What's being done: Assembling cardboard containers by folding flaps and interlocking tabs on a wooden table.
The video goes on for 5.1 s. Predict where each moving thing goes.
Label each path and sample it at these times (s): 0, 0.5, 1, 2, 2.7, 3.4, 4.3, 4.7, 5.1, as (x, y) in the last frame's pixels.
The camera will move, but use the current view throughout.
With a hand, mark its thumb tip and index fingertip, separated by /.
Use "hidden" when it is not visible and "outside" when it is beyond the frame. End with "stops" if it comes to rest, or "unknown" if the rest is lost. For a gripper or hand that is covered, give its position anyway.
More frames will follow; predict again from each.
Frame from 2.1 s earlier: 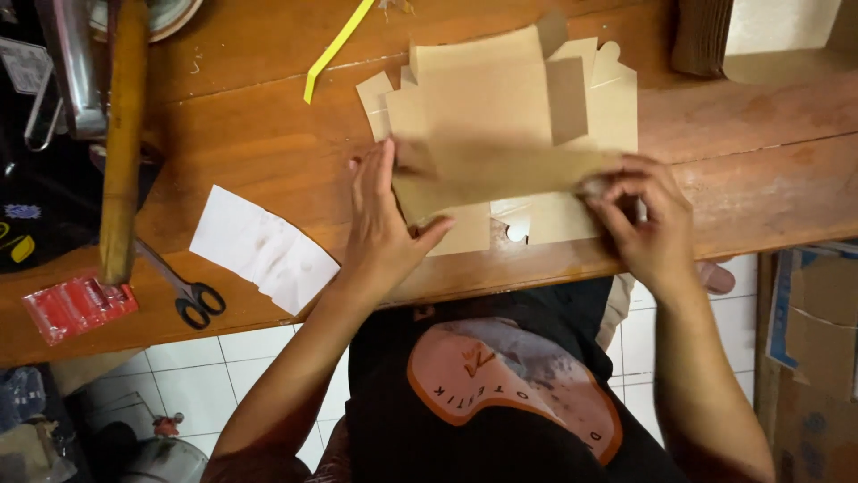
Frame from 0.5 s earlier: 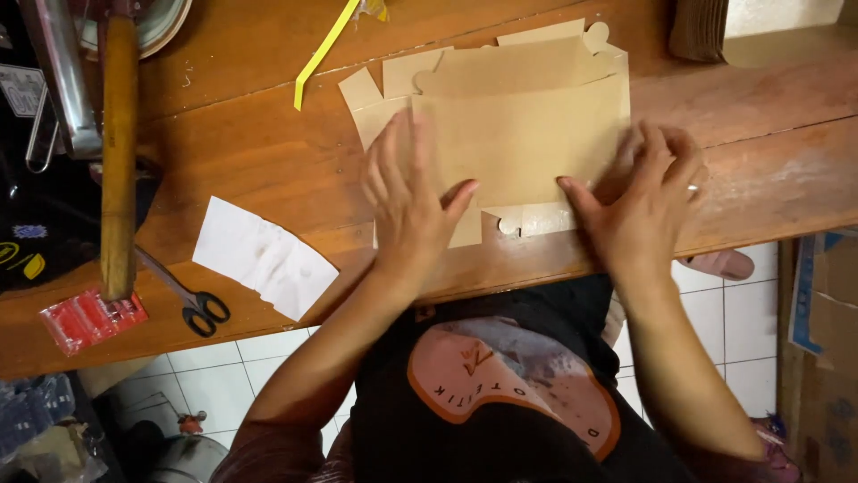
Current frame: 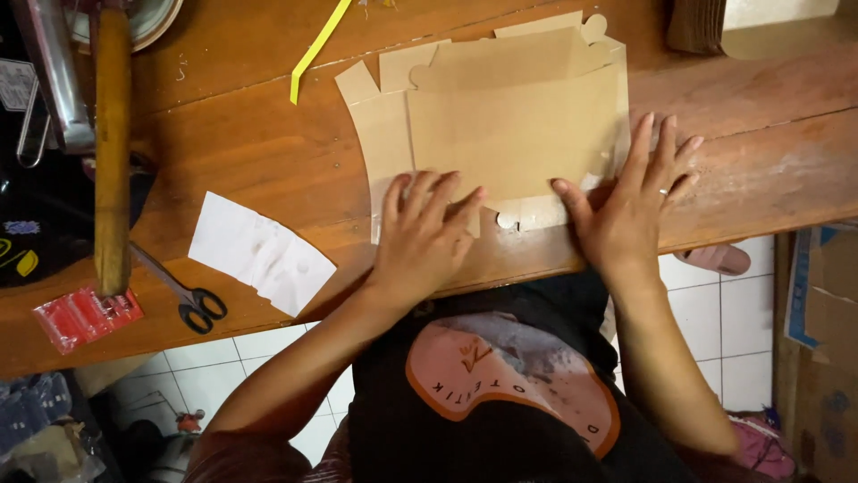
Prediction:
brown cardboard box blank: (512, 131) (504, 133) (528, 148) (521, 189) (521, 206) (526, 201) (523, 126) (534, 122) (515, 122)
left hand: (463, 227)/(481, 190) (442, 203)/(407, 144) (398, 199)/(408, 197) (454, 85)/(456, 64) (513, 150)/(511, 89) (447, 139)/(420, 88) (539, 138)/(525, 95) (550, 140)/(550, 119) (558, 157)/(548, 142)
right hand: (555, 180)/(650, 121) (586, 165)/(613, 143) (621, 191)/(620, 211) (574, 79)/(570, 29) (526, 126)/(520, 92) (594, 120)/(658, 52) (589, 112)/(601, 113) (613, 127)/(622, 113) (582, 135)/(588, 131)

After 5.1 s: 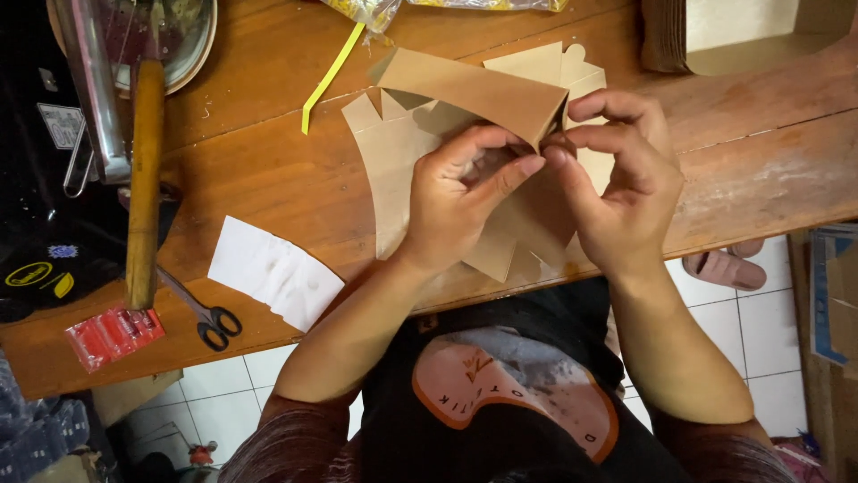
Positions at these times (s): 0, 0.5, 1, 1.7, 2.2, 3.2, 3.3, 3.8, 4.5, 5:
brown cardboard box blank: (496, 134) (472, 147) (465, 154) (491, 166) (539, 156) (503, 145) (504, 146) (502, 150) (501, 159) (495, 176)
left hand: (536, 163)/(527, 151) (547, 178)/(537, 156) (538, 183)/(540, 175) (545, 193)/(551, 159) (437, 169)/(388, 126) (465, 173)/(462, 150) (467, 175)/(466, 155) (461, 175)/(469, 158) (471, 173)/(465, 165) (487, 184)/(469, 127)
right hand: (556, 143)/(561, 139) (573, 156)/(566, 152) (561, 171)/(561, 165) (570, 123)/(576, 138) (640, 72)/(654, 81) (514, 167)/(545, 155) (510, 171)/(536, 156) (515, 175)/(533, 162) (507, 156)/(515, 153) (491, 180)/(505, 175)

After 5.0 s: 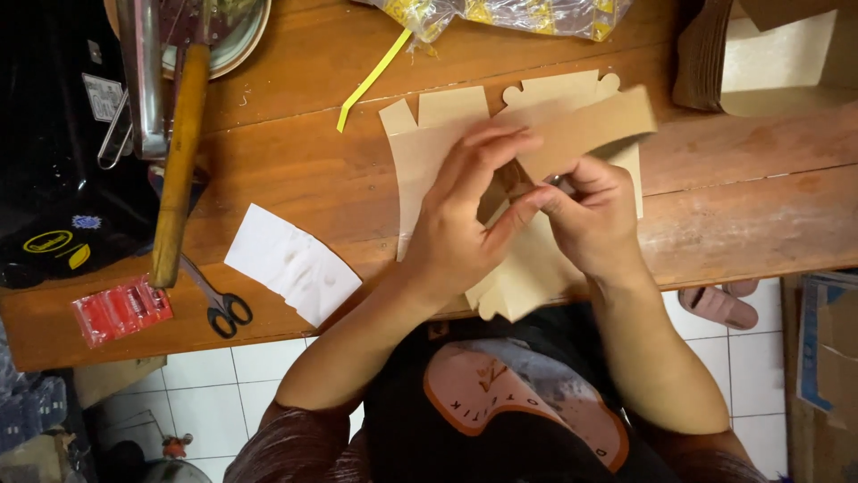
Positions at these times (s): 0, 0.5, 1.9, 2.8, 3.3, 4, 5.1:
brown cardboard box blank: (543, 188) (522, 209) (517, 210) (511, 213) (517, 213) (513, 212) (534, 194)
left hand: (544, 193)/(535, 138) (466, 161)/(451, 99) (464, 165)/(473, 115) (467, 159)/(481, 97) (475, 157)/(478, 102) (475, 156)/(490, 94) (454, 200)/(477, 190)
right hand: (533, 192)/(545, 189) (527, 195)/(520, 158) (550, 165)/(545, 118) (540, 154)/(537, 101) (564, 139)/(556, 105) (546, 134)/(532, 91) (601, 216)/(585, 198)

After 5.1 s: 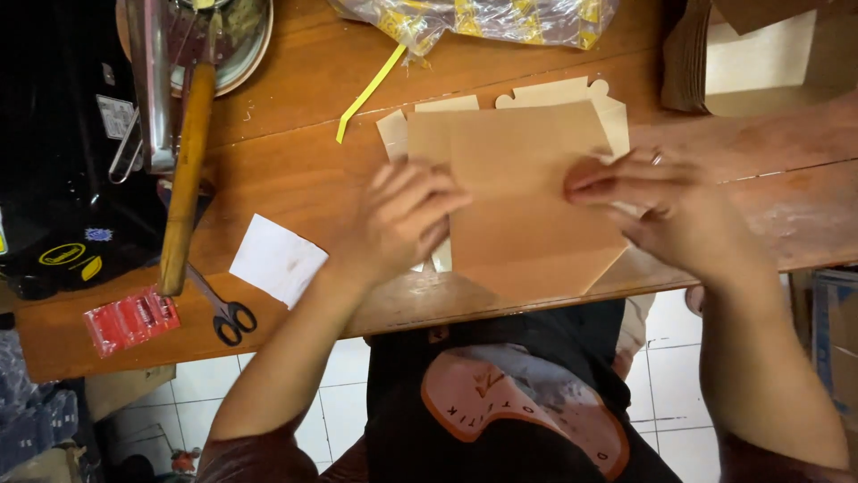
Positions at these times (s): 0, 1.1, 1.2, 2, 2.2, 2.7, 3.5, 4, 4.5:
brown cardboard box blank: (523, 199) (507, 166) (508, 164) (528, 136) (521, 148) (542, 127) (533, 138) (536, 151) (529, 164)
left hand: (446, 206)/(467, 197) (489, 228)/(496, 216) (482, 218)/(483, 187) (447, 159)/(410, 189) (470, 170)/(448, 183) (468, 150)/(446, 133) (517, 202)/(521, 185) (512, 200)/(517, 181) (511, 193)/(507, 210)
right hand: (589, 219)/(572, 202) (535, 220)/(566, 171) (536, 220)/(567, 172) (622, 162)/(671, 114) (580, 169)/(606, 122) (575, 157)/(587, 148) (584, 157)/(587, 166) (536, 198)/(529, 191) (552, 215)/(520, 198)

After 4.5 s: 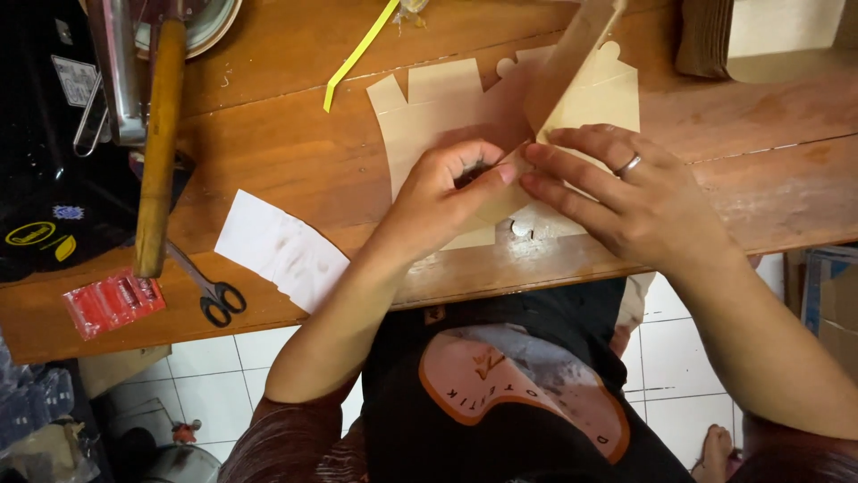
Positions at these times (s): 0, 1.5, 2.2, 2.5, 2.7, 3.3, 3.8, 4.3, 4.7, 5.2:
brown cardboard box blank: (534, 134) (527, 135) (493, 127) (500, 145) (492, 149) (501, 145) (497, 156) (606, 150) (563, 182) (560, 185)
left hand: (513, 167)/(508, 186) (510, 168)/(517, 145) (496, 136)/(483, 102) (523, 179)/(523, 176) (510, 174)/(505, 163) (544, 190)/(554, 179) (554, 197)/(553, 191) (519, 180)/(554, 170) (510, 184)/(543, 161) (548, 170)/(551, 121)
right hand: (557, 192)/(523, 173) (522, 187)/(533, 168) (543, 228)/(540, 159) (547, 201)/(542, 180) (550, 241)/(543, 196) (570, 174)/(592, 165) (571, 192)/(575, 175) (597, 160)/(606, 173) (584, 144)/(602, 102) (591, 183)/(608, 150)

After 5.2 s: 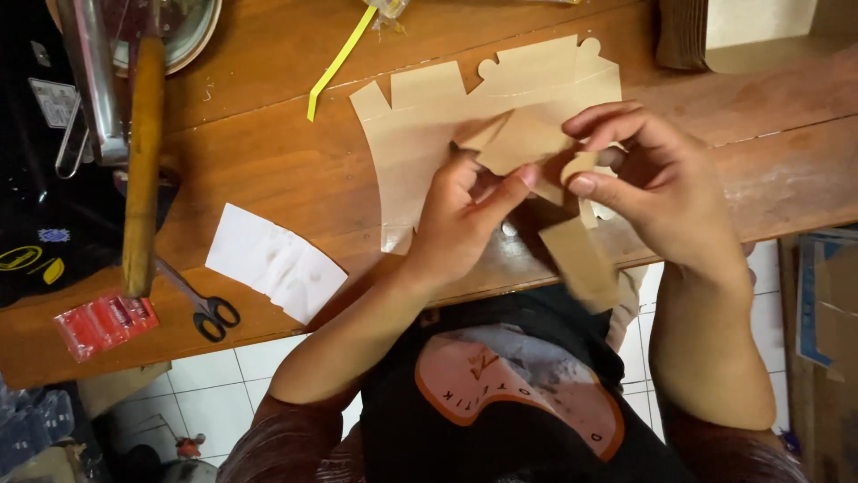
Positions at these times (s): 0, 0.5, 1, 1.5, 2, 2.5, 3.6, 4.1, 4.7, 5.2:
brown cardboard box blank: (543, 188) (542, 188) (524, 196) (495, 140) (495, 140) (497, 146) (494, 146) (513, 138) (494, 181) (582, 182)
left hand: (530, 173)/(531, 125) (529, 179)/(535, 157) (520, 169)/(533, 150) (559, 187)/(555, 187) (531, 168)/(522, 160) (528, 171)/(521, 171) (525, 175)/(539, 141) (495, 242)/(508, 237) (432, 183)/(411, 144) (533, 162)/(522, 159)
right hand: (574, 185)/(588, 151) (565, 168)/(587, 140) (553, 178)/(567, 174) (611, 93)/(605, 126) (553, 150)/(576, 107) (542, 163)/(561, 119) (543, 178)/(565, 134) (638, 106)/(658, 82) (543, 176)/(556, 130) (645, 155)/(661, 144)

